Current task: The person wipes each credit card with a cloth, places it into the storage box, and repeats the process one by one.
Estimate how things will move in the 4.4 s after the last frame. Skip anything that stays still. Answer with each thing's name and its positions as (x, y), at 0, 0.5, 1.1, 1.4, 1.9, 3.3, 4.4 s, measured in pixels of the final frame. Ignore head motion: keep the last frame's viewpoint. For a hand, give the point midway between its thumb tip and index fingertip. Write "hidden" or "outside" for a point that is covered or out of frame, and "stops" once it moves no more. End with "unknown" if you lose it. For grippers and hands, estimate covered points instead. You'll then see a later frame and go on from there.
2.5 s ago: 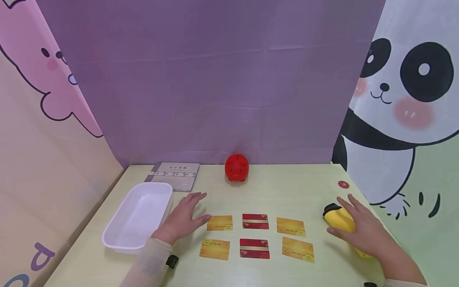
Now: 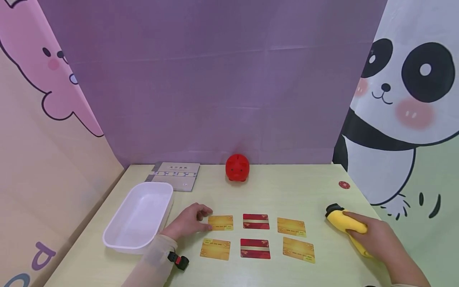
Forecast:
yellow and black handheld scanner: (349, 224) (350, 223) (351, 221) (351, 220) (345, 214) (295, 202) (273, 214)
gold credit card: (220, 223) (221, 223) (220, 223) (218, 220) (218, 218) (232, 218) (239, 221)
left hand: (222, 217) (223, 219) (222, 220) (220, 217) (220, 209) (230, 208) (237, 214)
right hand: (350, 220) (350, 219) (352, 217) (352, 215) (346, 211) (299, 198) (280, 210)

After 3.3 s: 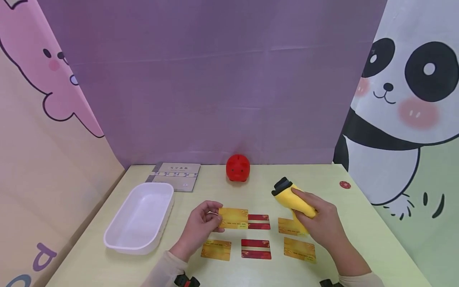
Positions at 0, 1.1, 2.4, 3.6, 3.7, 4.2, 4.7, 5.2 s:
yellow and black handheld scanner: (296, 203) (274, 215) (259, 223) (258, 225) (256, 227) (262, 222) (271, 217) (277, 214)
gold credit card: (233, 218) (240, 222) (242, 225) (237, 222) (236, 222) (242, 224) (242, 220) (241, 220)
left hand: (231, 209) (238, 214) (244, 216) (243, 214) (244, 216) (243, 216) (239, 213) (238, 214)
right hand: (300, 198) (281, 211) (268, 224) (267, 227) (265, 229) (270, 224) (278, 218) (284, 213)

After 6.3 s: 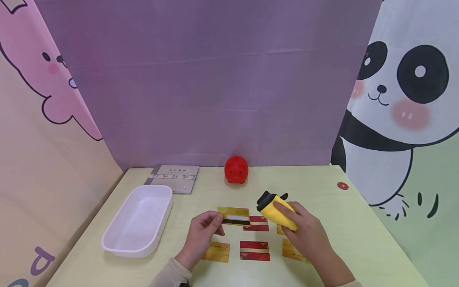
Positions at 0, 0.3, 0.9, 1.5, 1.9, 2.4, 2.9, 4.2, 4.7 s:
yellow and black handheld scanner: (278, 213) (278, 213) (278, 213) (277, 213) (275, 214) (271, 213) (262, 216) (255, 223) (250, 226)
right hand: (284, 212) (285, 212) (285, 212) (284, 212) (282, 213) (278, 212) (268, 215) (264, 226) (259, 228)

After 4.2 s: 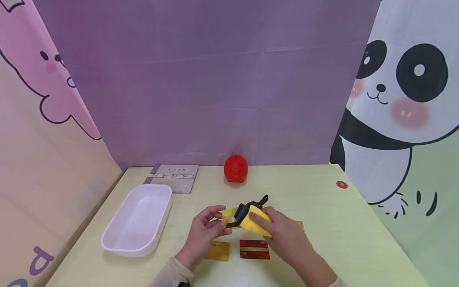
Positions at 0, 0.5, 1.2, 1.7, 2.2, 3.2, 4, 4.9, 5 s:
yellow and black handheld scanner: (255, 222) (250, 225) (252, 223) (256, 220) (272, 211) (305, 205) (311, 204) stops
gold credit card: (232, 218) (229, 220) (230, 218) (236, 223) (235, 216) (230, 211) (192, 190) (144, 193) (145, 195)
left hand: (235, 212) (239, 215) (236, 212) (239, 215) (232, 210) (227, 208) (193, 193) (151, 193) (151, 195)
right hand: (264, 225) (259, 227) (261, 226) (264, 221) (280, 211) (311, 203) (317, 202) stops

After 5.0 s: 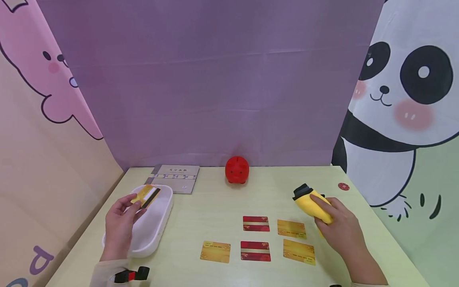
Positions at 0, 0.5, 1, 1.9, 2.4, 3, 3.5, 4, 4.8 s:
gold credit card: (146, 196) (150, 208) (153, 220) stops
left hand: (152, 196) (156, 204) (158, 206) (178, 201) (206, 212) (222, 234) (223, 244) (222, 246) (218, 247)

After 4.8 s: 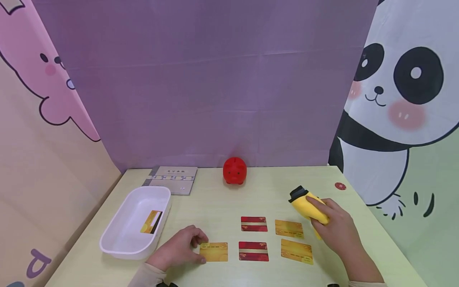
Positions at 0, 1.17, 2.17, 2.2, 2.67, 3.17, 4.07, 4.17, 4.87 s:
yellow and black handheld scanner: (310, 208) (309, 208) (309, 209) (309, 209) (308, 209) (305, 210) (298, 212) (298, 212) (284, 209)
gold credit card: (214, 252) (214, 252) (213, 242) (213, 241) (215, 233) (219, 229) (230, 228) (230, 227) (235, 219)
left hand: (216, 248) (215, 245) (215, 233) (215, 233) (215, 226) (218, 221) (228, 220) (228, 220) (232, 213)
right hand: (315, 205) (315, 206) (315, 206) (315, 206) (314, 206) (311, 207) (303, 209) (303, 209) (291, 207)

